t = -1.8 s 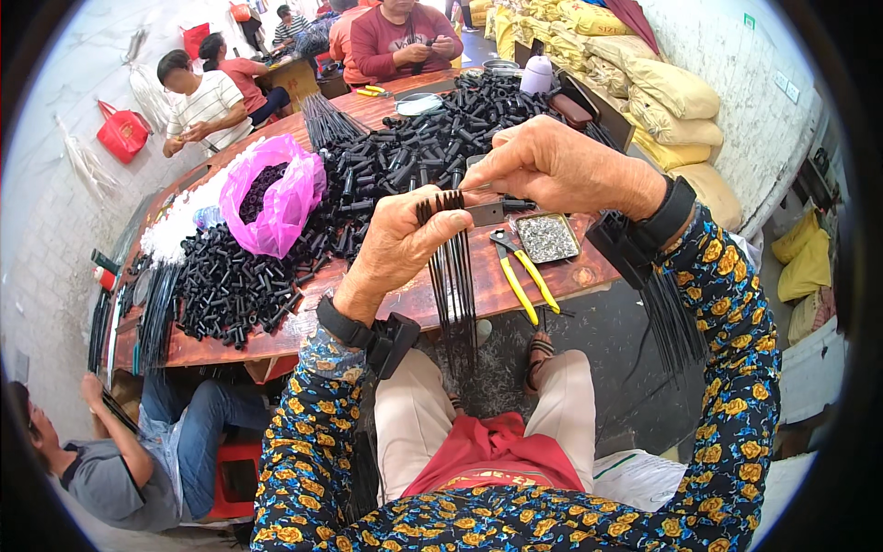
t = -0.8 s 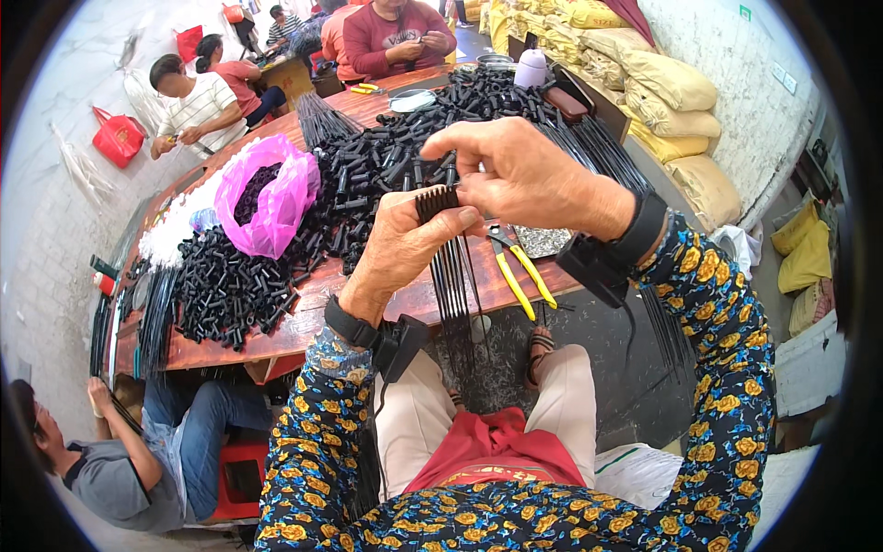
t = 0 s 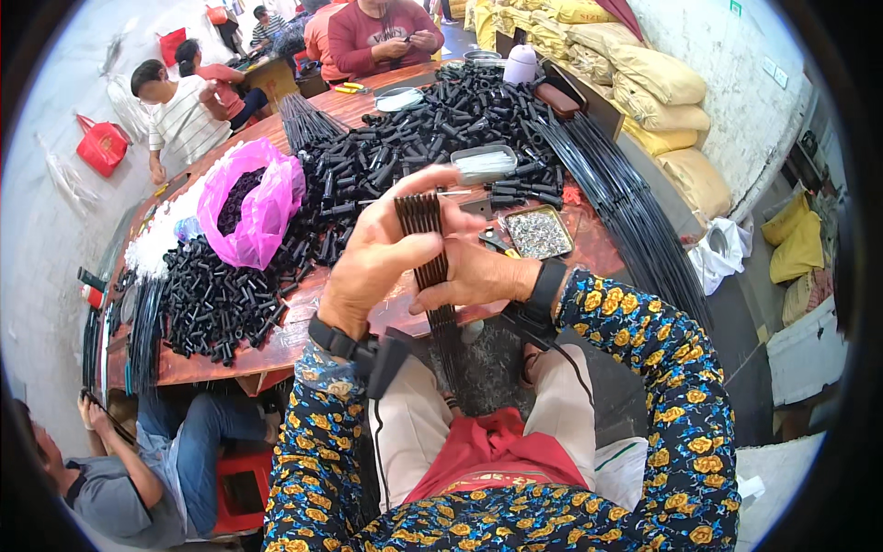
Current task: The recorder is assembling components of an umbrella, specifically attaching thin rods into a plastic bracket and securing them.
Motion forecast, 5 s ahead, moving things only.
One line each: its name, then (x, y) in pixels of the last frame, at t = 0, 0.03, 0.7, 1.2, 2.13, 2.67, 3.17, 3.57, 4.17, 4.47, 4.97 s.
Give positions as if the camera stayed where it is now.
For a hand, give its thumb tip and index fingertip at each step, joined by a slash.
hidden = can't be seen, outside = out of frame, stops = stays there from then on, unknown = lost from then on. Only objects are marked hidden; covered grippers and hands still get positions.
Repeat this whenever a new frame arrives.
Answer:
bundle of black umbrella ribs: (435, 287) (434, 291) (447, 351) (446, 335) (444, 347) (445, 345) (446, 343) (445, 348) (443, 342) stops
thin metal wire: (425, 196) (416, 198) (436, 498) (450, 368) hidden hidden (360, 262) (401, 454) (406, 400) (408, 376) (364, 321)
thin metal wire: hidden hidden hidden hidden (436, 205) (428, 208) (422, 207) stops
left hand: (440, 222)/(451, 182) (422, 226)/(436, 178) (457, 271)/(444, 232) (463, 275)/(443, 233) (457, 281)/(441, 236) unknown
right hand: (415, 306)/(417, 283) (417, 309)/(419, 287) (443, 395)/(448, 386) (480, 158)/(485, 159) (455, 204)/(451, 203) (451, 207)/(442, 203) (457, 203)/(438, 201) (458, 201)/(440, 200) (446, 195)/(432, 197) (439, 187)/(434, 183) (479, 155)/(476, 154)

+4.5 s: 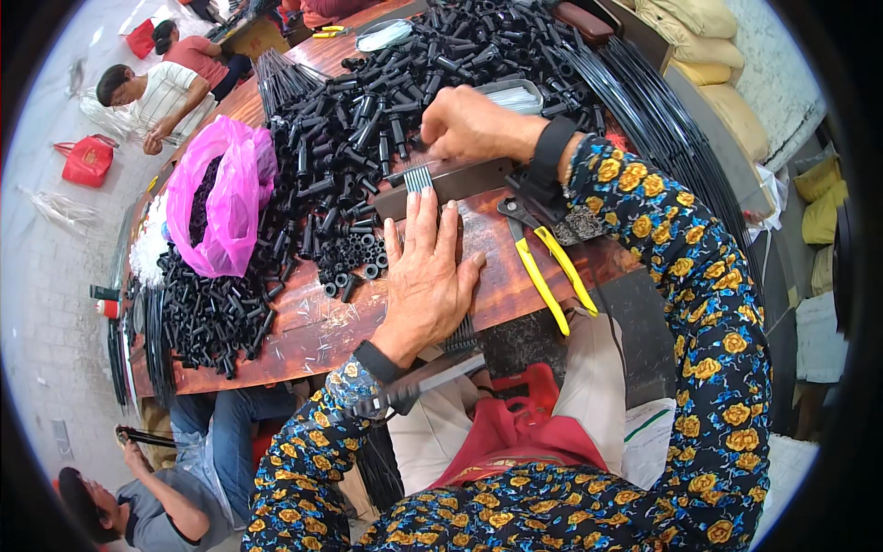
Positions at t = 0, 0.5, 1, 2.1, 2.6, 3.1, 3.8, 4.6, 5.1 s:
bundle of black umbrella ribs: (458, 338) (464, 339) hidden (465, 336) (464, 351) (466, 346) (468, 340) (472, 353) (459, 360)
thin metal wire: (421, 385) (365, 323) hidden (371, 334) (435, 511) (425, 454) (412, 373) (442, 491) (425, 345)
right hand: (444, 140)/(438, 135) (494, 94)/(490, 93) (478, 118)/(464, 119) (469, 155)/(447, 150) (476, 146)/(442, 146) (478, 145)/(440, 147) (468, 152)/(433, 155) (437, 157)/(417, 150) (482, 398)/(430, 351)

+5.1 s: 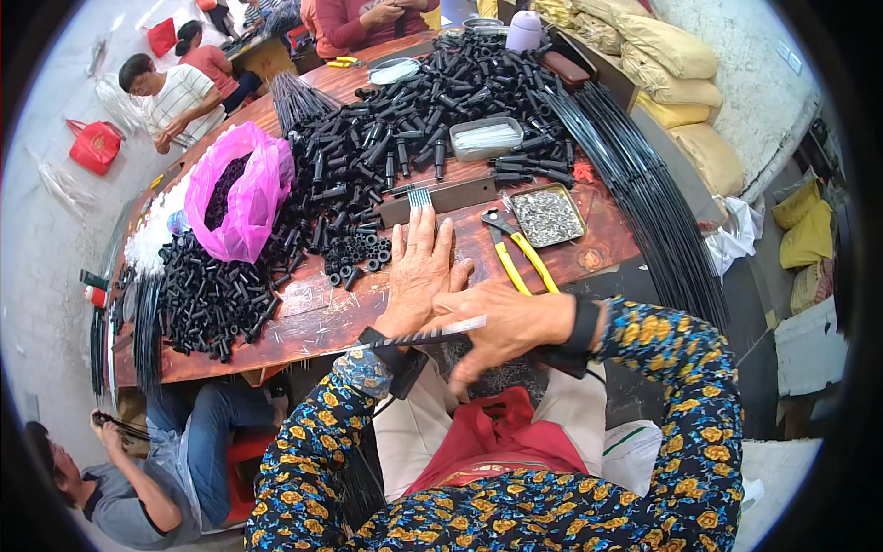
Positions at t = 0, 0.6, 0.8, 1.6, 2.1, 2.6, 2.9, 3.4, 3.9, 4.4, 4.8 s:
bundle of black umbrella ribs: (444, 352) (457, 244) (464, 327) (359, 361) (405, 359) (610, 324) (516, 386) (447, 403) (445, 488) (472, 503) (478, 505)
thin metal wire: hidden hidden hidden (447, 358) hidden hidden hidden (432, 400) (438, 412) (444, 424) (451, 423)
thin metal wire: hidden hidden hidden (457, 365) hidden hidden hidden (440, 387) (467, 391) (478, 410) (482, 404)
left hand: (469, 266)/(447, 221) (441, 205)/(473, 211) (421, 253)/(482, 303) (302, 326)/(321, 314) (392, 342)/(411, 322) (472, 429)/(481, 415) (412, 391)/(421, 373) (344, 350)/(379, 297) (393, 498)/(413, 443) (398, 447)/(399, 420) (434, 440)/(434, 409)
right hand: (465, 382)/(420, 338) (419, 264)/(461, 238) (380, 287)/(432, 257) (452, 408)/(446, 366) (459, 329)/(446, 317) (590, 322)/(578, 311) (487, 424)/(487, 411) (446, 458)/(446, 443) (436, 472)/(435, 460) (439, 470)/(453, 469) (445, 465)/(453, 467)

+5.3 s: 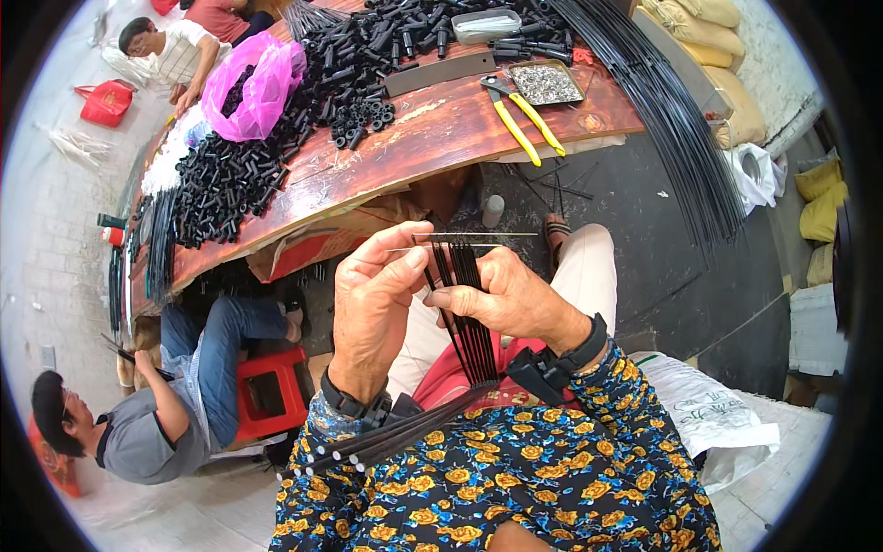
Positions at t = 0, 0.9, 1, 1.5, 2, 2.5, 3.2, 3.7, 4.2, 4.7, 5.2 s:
thin metal wire: (475, 235) (474, 231) (475, 230) (473, 228) (476, 228) (476, 224) (479, 225) (477, 225) (477, 224) (467, 221) (445, 222)
left hand: (416, 255)/(423, 226) (420, 245)/(433, 215) (420, 244)/(433, 214) (416, 240)/(434, 223) (420, 239)/(441, 221) (420, 237)/(441, 219) (418, 243)/(436, 219) (419, 245)/(437, 221) (432, 250)/(441, 205) (433, 242)/(452, 221) (440, 239)/(456, 219)
right hand: (435, 297)/(448, 311) (435, 297)/(441, 297) (436, 296)/(441, 298) (438, 293)/(448, 300) (440, 296)/(439, 291) (438, 293)/(431, 283) (436, 293)/(446, 293) (436, 294)/(449, 295) (432, 292)/(443, 291) (491, 264)/(500, 276) (481, 218)/(501, 221)

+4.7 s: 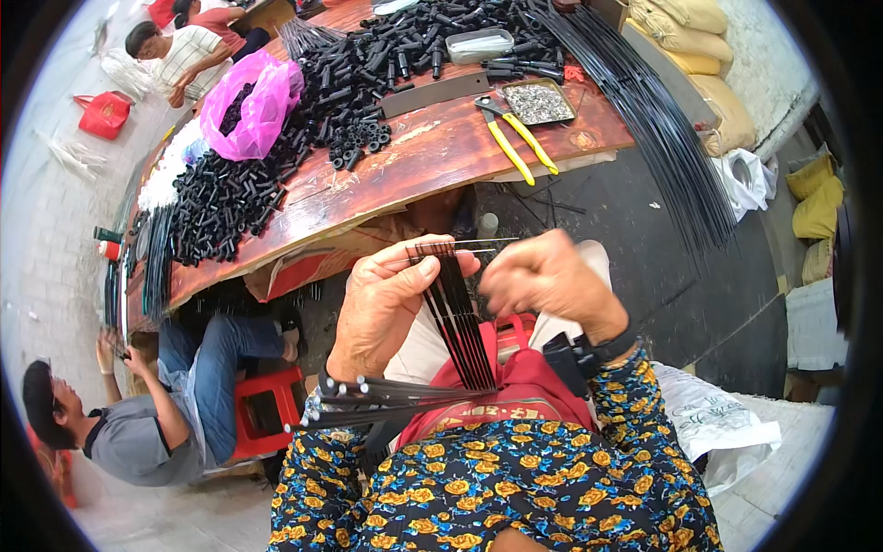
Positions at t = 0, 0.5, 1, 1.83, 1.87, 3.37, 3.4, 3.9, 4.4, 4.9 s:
bundle of black umbrella ribs: (473, 362) (476, 366) (474, 370) (472, 371) (472, 371) (467, 358) (466, 355) (471, 339) (467, 332) (461, 341)
thin metal wire: (466, 241) (445, 243) (433, 242) hidden hidden (442, 243) (438, 239) (456, 235) (455, 230) (440, 237)
left hand: (434, 262)/(452, 241) (441, 259)/(456, 240) (434, 262)/(447, 240) (415, 275)/(419, 263) (417, 275)/(421, 263) (406, 264)/(415, 253) (405, 263)/(414, 252) (322, 160)/(332, 150) (357, 81)/(340, 96) (296, 151)/(294, 138)
right hand: (489, 282)/(498, 293) (480, 238)/(499, 241) (440, 313)/(471, 314) unknown

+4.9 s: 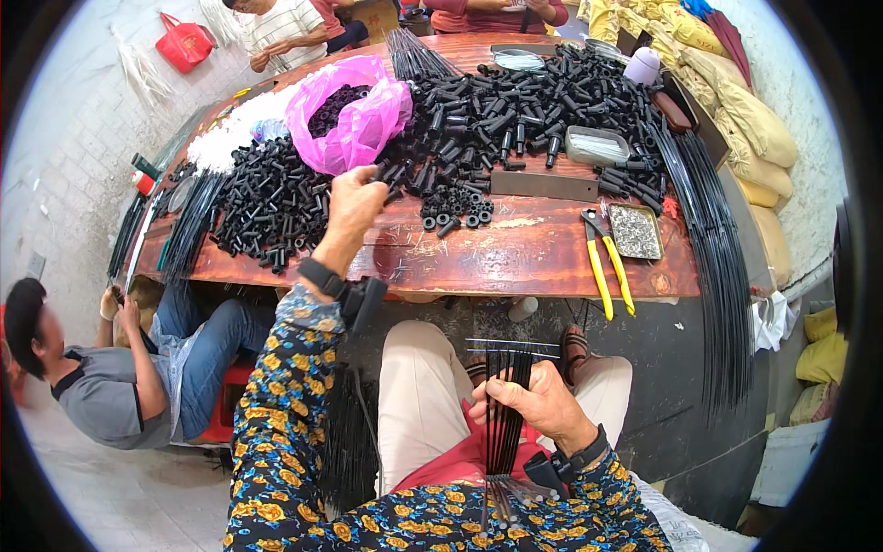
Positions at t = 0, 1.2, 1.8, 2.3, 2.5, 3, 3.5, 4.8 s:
bundle of black umbrella ribs: (501, 444) (506, 463) (507, 463) (506, 463) (507, 463) (508, 462) hidden (507, 465)
long black plastic umbrella runner: hidden (432, 334) (441, 327) (434, 329) (436, 328) (436, 331) (441, 330) (445, 347)
short black plastic umbrella notch: hidden (460, 328) (466, 325) (464, 325) (465, 323) (468, 327) (474, 328) (485, 330)
left hand: (382, 188)/(382, 170) (455, 333)/(457, 304) (458, 326)/(461, 299) (454, 325)/(458, 298) (455, 325)/(460, 297) (457, 331)/(461, 300) (462, 335)/(469, 300) (475, 339)/(479, 333)

